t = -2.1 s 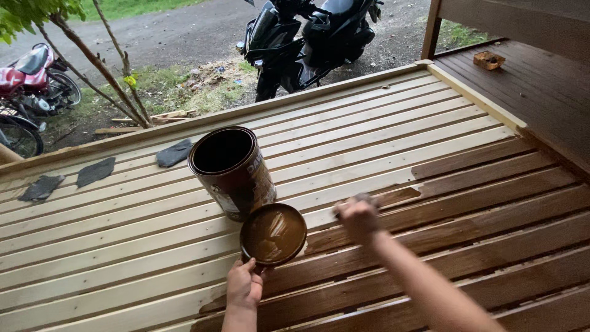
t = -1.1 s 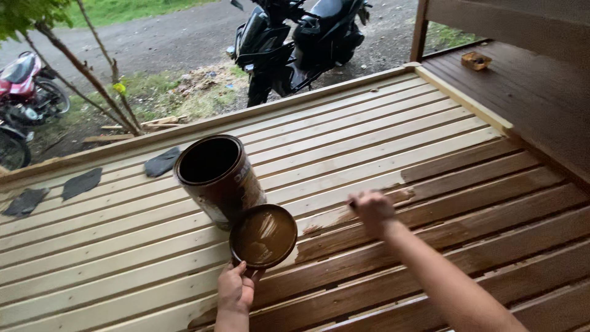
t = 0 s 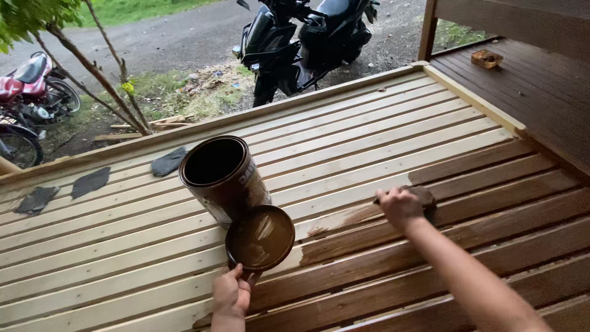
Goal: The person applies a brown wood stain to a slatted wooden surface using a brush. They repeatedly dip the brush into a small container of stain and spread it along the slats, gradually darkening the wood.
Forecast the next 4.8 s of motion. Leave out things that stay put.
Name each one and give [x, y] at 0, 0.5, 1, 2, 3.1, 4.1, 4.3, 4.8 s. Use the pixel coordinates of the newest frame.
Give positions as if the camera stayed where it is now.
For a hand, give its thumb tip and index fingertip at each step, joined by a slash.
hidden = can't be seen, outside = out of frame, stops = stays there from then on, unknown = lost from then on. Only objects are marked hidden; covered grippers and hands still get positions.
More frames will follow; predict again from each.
round can lid with brown stain: [260, 238] [240, 254] [258, 249] [253, 251] [269, 252] [242, 257] [245, 257] [266, 255]
paintbrush with black and orange handle: [406, 196] [329, 228] [371, 212] [334, 232] [431, 184] [343, 224] [328, 228] [399, 221]
left hand: [238, 265]/[238, 256] [218, 280]/[217, 270] [236, 276]/[237, 268] [231, 279]/[231, 270] [248, 284]/[246, 271] [219, 287]/[218, 274] [222, 285]/[222, 274] [245, 280]/[243, 271]
right hand: [384, 198]/[384, 195] [304, 233]/[309, 232] [368, 210]/[370, 206] [332, 226]/[335, 226] [413, 184]/[428, 192] [338, 217]/[344, 222] [325, 219]/[331, 221] [396, 213]/[405, 212]

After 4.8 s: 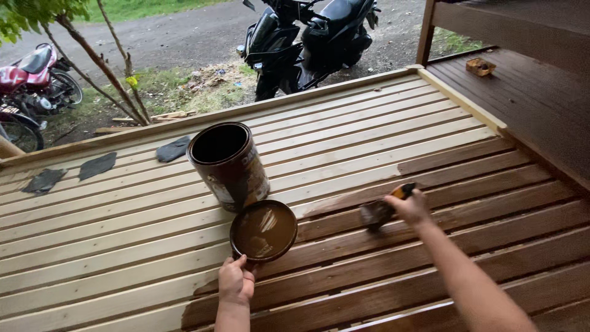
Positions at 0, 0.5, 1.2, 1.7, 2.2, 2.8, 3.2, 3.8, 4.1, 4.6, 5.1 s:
round can lid with brown stain: [264, 231] [261, 235] [261, 229] [277, 220] [261, 225] [315, 202] [311, 201] [291, 210] [267, 221] [276, 220] [268, 224]
paintbrush with black and orange handle: [387, 205] [374, 206] [383, 202] [373, 185] [332, 191] [334, 190] [341, 175] [345, 180] [307, 188] [383, 169] [352, 178]
left hand: [244, 252]/[242, 245] [239, 258]/[240, 250] [240, 251]/[236, 245] [258, 242]/[257, 232] [243, 248]/[241, 243] [303, 220]/[301, 209] [295, 221]/[293, 212] [275, 234]/[273, 225] [252, 244]/[249, 237] [261, 245]/[258, 238] [251, 250]/[249, 242]
right hand: [385, 196]/[393, 197] [374, 204]/[378, 200] [380, 189]/[388, 192] [364, 178]/[372, 182] [332, 180]/[335, 184] [328, 198]/[328, 195] [345, 168]/[344, 172] [339, 181]/[342, 181] [298, 184]/[302, 187] [382, 160]/[390, 163] [343, 172]/[348, 175]

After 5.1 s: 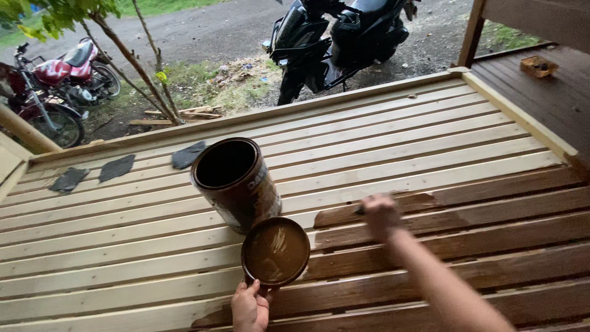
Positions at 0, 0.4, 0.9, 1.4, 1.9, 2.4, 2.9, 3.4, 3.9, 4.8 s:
round can lid with brown stain: [276, 252] [262, 256] [292, 246] [274, 252] [268, 255] [221, 275] [237, 272] [216, 287] [199, 301] [144, 308]
paintbrush with black and orange handle: [374, 207] [318, 210] [459, 182] [380, 197] [393, 203] [276, 231] [409, 218] [293, 256] [316, 237] [220, 288]
left hand: [256, 280]/[254, 271] [241, 286]/[240, 277] [273, 273]/[271, 263] [255, 279]/[255, 267] [248, 283]/[247, 274] [196, 309]/[197, 295] [214, 302]/[215, 289] [188, 318]/[190, 301] outside/[173, 321] outside/[120, 322]
right hand: [364, 199]/[370, 203] [313, 203]/[317, 205] [455, 173]/[466, 175] [373, 192]/[382, 195] [382, 200]/[394, 200] [272, 226]/[277, 228] [395, 216]/[406, 215] [282, 257]/[291, 257] [306, 233]/[318, 238] [213, 285]/[222, 278]

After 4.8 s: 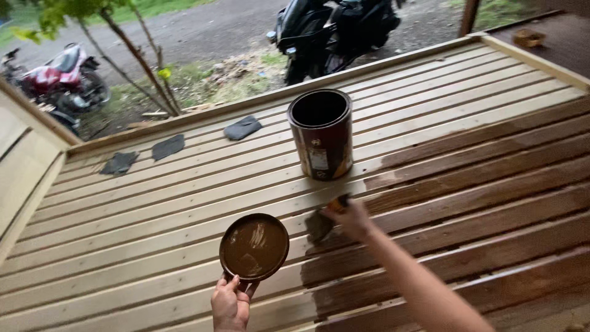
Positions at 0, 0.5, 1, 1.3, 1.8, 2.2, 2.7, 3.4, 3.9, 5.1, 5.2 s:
round can lid with brown stain: [254, 247] [281, 232] [270, 232] [286, 225] [341, 203] [347, 201] [345, 198] [300, 224] [276, 232] [286, 219] [298, 216]
paintbrush with black and orange handle: [329, 216] [437, 185] [327, 223] [397, 201] [530, 163] [470, 182] [548, 148] [376, 201] [379, 208] [377, 210] [402, 204]
left hand: [235, 276]/[233, 262] [260, 260]/[259, 246] [250, 259]/[250, 246] [266, 252]/[266, 242] [325, 229]/[320, 219] [332, 226]/[327, 215] [329, 224]/[326, 212] [282, 251]/[279, 238] [257, 260]/[255, 245] [265, 245]/[264, 232] [278, 239]/[277, 228]
right hand: [325, 212]/[328, 209] [427, 187]/[435, 181] [321, 224]/[325, 223] [392, 200]/[396, 200] [524, 161]/[530, 161] [464, 173]/[465, 177] [536, 147]/[544, 140] [373, 200]/[376, 198] [381, 217]/[375, 208] [373, 201]/[378, 198] [400, 195]/[404, 195]

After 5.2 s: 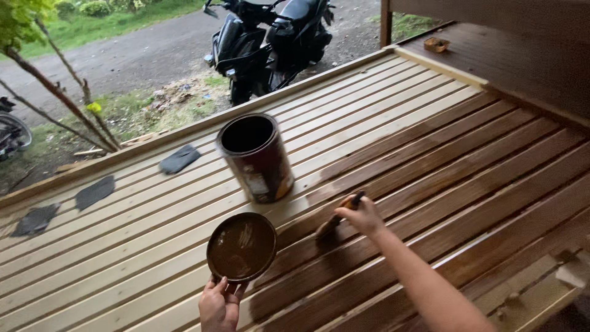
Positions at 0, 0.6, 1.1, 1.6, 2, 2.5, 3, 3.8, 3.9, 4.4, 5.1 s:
round can lid with brown stain: [242, 247] [340, 193] [373, 167] [362, 169] [336, 189] [265, 229] [232, 244] [208, 261] [202, 263] [202, 260] [190, 267]
paintbrush with black and orange handle: [339, 217] [482, 144] [544, 111] [513, 115] [420, 159] [330, 201] [297, 216] [305, 200] [275, 221] [325, 199] [268, 236]
left hand: [222, 278]/[220, 265] [329, 216]/[325, 205] [362, 188]/[356, 180] [350, 191]/[347, 182] [324, 213]/[320, 204] [248, 257]/[245, 245] [213, 276]/[211, 261] [187, 293]/[187, 277] [181, 297]/[181, 281] [181, 293]/[181, 277] [168, 302]/[169, 287]
right hand: [336, 208]/[340, 207] [481, 136]/[488, 138] [538, 104]/[548, 102] [500, 116]/[519, 119] [413, 159]/[424, 156] [320, 199]/[325, 197] [286, 225]/[299, 213] [292, 205]/[308, 204] [260, 221]/[272, 219] [319, 185]/[329, 191] [265, 225]/[270, 234]

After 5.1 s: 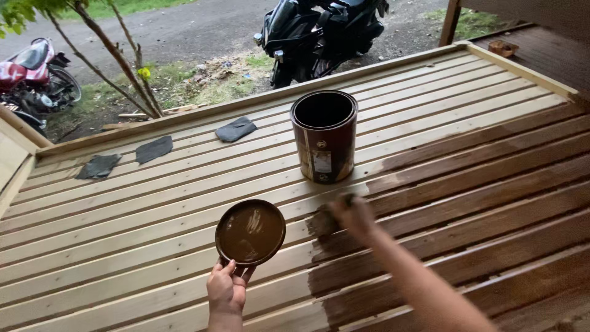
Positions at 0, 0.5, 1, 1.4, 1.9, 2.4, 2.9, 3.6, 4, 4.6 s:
round can lid with brown stain: [251, 232] [261, 230] [252, 238] [253, 241] [244, 240] [240, 238] [248, 240] [274, 239] [268, 247] [263, 267]
paintbrush with black and orange handle: [333, 215] [397, 204] [354, 224] [383, 201] [353, 212] [303, 241] [332, 225] [374, 252] [362, 264] [433, 215]
left hand: [230, 262]/[229, 248] [240, 259]/[239, 243] [231, 268]/[231, 252] [232, 272]/[232, 256] [223, 271]/[223, 255] [220, 271]/[219, 254] [228, 271]/[227, 255] [253, 271]/[252, 256] [249, 283]/[245, 264] [245, 307]/[240, 285]
right hand: [331, 203]/[334, 213] [395, 199]/[400, 199] [363, 201]/[363, 214] [375, 206]/[387, 208] [350, 221]/[353, 220] [303, 247]/[305, 243] [329, 235]/[327, 231] [368, 260]/[378, 253] [357, 269]/[359, 265] [424, 221]/[435, 218]

